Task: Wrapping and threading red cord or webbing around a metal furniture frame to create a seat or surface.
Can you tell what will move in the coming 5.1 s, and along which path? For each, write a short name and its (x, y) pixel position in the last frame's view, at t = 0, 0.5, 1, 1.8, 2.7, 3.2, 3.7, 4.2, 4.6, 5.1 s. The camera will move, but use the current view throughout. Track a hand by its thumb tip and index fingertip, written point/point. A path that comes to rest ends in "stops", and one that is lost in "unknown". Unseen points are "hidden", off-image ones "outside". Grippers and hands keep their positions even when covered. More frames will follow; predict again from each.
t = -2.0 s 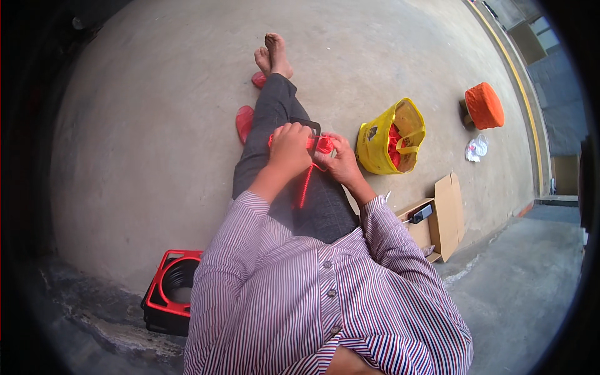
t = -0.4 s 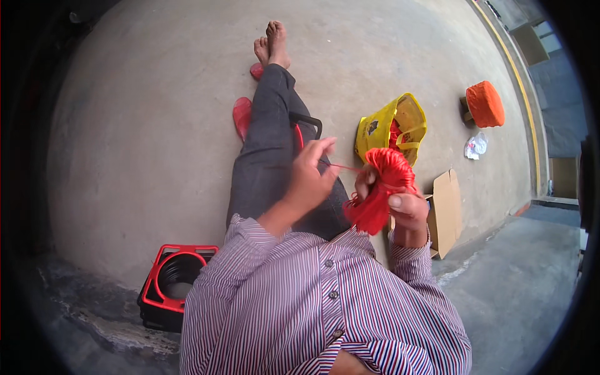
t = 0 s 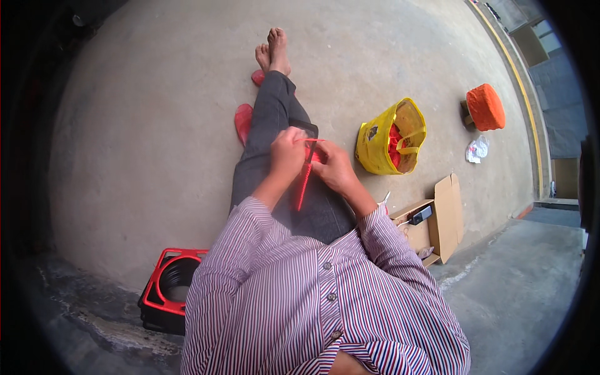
red cord bundle: (313, 156) (385, 182) (390, 196) (279, 138) (347, 275) (357, 192) (302, 144) (372, 191) (378, 204) (318, 171)
left hand: (302, 130)/(300, 133) (301, 145)/(300, 143) (308, 152)/(296, 143) (293, 138)/(293, 136) (316, 174)/(312, 159) (307, 143)/(305, 136) (300, 137)/(298, 139) (307, 146)/(307, 154) (308, 155)/(307, 158) (315, 175)/(323, 160)
right hand: (308, 164)/(310, 145) (396, 167)/(381, 155) (395, 181)/(390, 180) (314, 157)/(315, 140) (365, 268)/(343, 243) (362, 201)/(367, 180) (317, 162)/(318, 144) (398, 163)/(374, 156) (390, 180)/(376, 183) (355, 162)/(331, 156)

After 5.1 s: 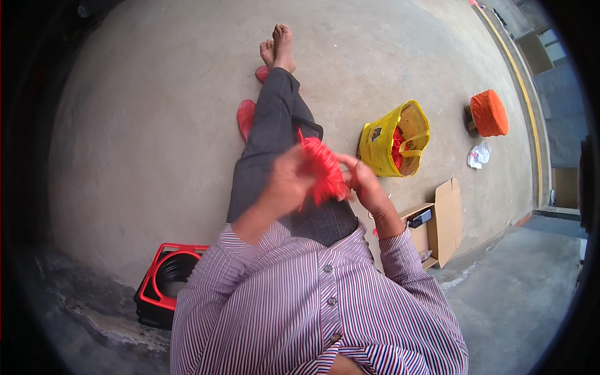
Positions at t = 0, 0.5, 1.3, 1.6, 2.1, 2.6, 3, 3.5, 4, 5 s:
red cord bundle: (322, 171) (302, 136) (319, 235) (470, 275) (322, 162) (386, 168) (453, 268) (422, 214) (322, 228) (322, 208)
black metal frame partly wrapped in red cord: (307, 155) (311, 165) (311, 162) (308, 161) (308, 165) (309, 167) (308, 163) (308, 163) (309, 163) (312, 159)
left hand: (318, 175)/(327, 160) (313, 136)/(310, 134) (319, 174)/(313, 155) (321, 165)/(313, 151) (304, 129)/(301, 131) (313, 134)/(315, 143) (313, 136)/(315, 152) (307, 147)/(311, 154) (308, 166)/(310, 166) (315, 163)/(322, 167)
right hand: (359, 163)/(335, 156) (316, 158)/(317, 143) (328, 238)/(323, 216) (483, 288)/(492, 242) (317, 160)/(318, 151) (386, 172)/(379, 153) (470, 258)/(441, 260) (427, 219)/(415, 211) (328, 241)/(322, 215) (329, 165)/(331, 164)

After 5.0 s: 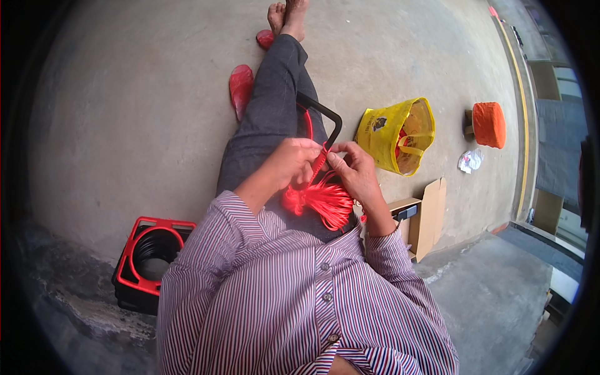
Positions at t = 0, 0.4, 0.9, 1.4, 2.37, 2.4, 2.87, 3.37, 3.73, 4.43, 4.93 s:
red cord bundle: (319, 202) (319, 202) (319, 202) (309, 198) (331, 156) (329, 150) (285, 110) (352, 150) (351, 280) (413, 295) (307, 123)
black metal frame partly wrapped in red cord: (316, 146) (316, 146) (316, 146) (312, 148) (328, 175) (328, 175) (310, 155) (309, 158) (311, 153) stops
left hand: (318, 150)/(323, 155) (320, 144)/(326, 145) (311, 144)/(316, 142) (316, 156)/(319, 155) (326, 157)/(327, 127) (325, 153)/(327, 122) (290, 117)/(305, 107) (314, 152)/(313, 136) (317, 159)/(316, 142) (314, 118)/(320, 121) (307, 111)/(300, 114)
right hand: (333, 155)/(334, 153) (339, 163)/(341, 172) (344, 155)/(345, 152) (315, 208)/(315, 182) (389, 156)/(355, 138) (385, 150)/(352, 135) (325, 144)/(326, 124) (356, 156)/(362, 143) (367, 297)/(339, 263) (421, 287)/(413, 276) (323, 147)/(329, 130)

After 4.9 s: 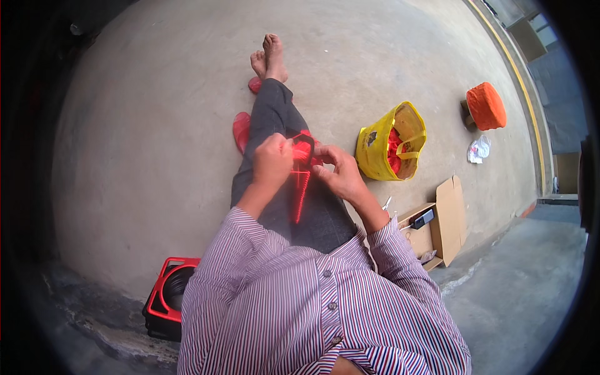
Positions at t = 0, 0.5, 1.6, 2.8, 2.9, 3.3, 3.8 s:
red cord bundle: (296, 151) (420, 213) (277, 142) (308, 149) (312, 154) (339, 165) (388, 283)
left hand: (293, 141)/(289, 145) (308, 145)/(307, 158) (296, 152)/(300, 141) (301, 152)/(304, 135) (303, 156)/(305, 138) (317, 182)/(312, 164) (319, 182)/(316, 169)
right hand: (313, 169)/(316, 153) (440, 190)/(416, 194) (333, 161)/(328, 154) (309, 166)/(309, 137) (311, 168)/(311, 145) (348, 180)/(351, 169) (390, 302)/(378, 278)

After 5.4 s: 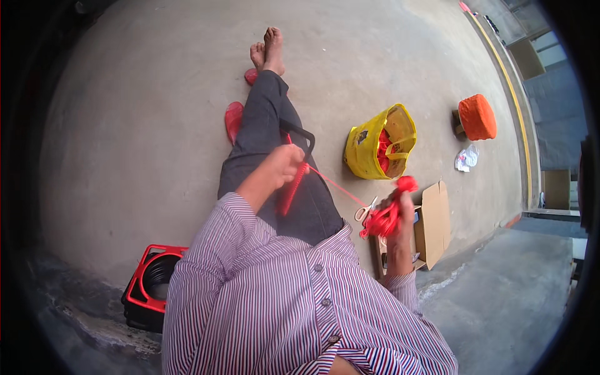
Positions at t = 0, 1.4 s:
red cord bundle: (388, 210) (296, 146)
left hand: (300, 151)/(300, 153) (294, 150)/(296, 138)
right hand: (404, 194)/(389, 189) (304, 159)/(305, 142)

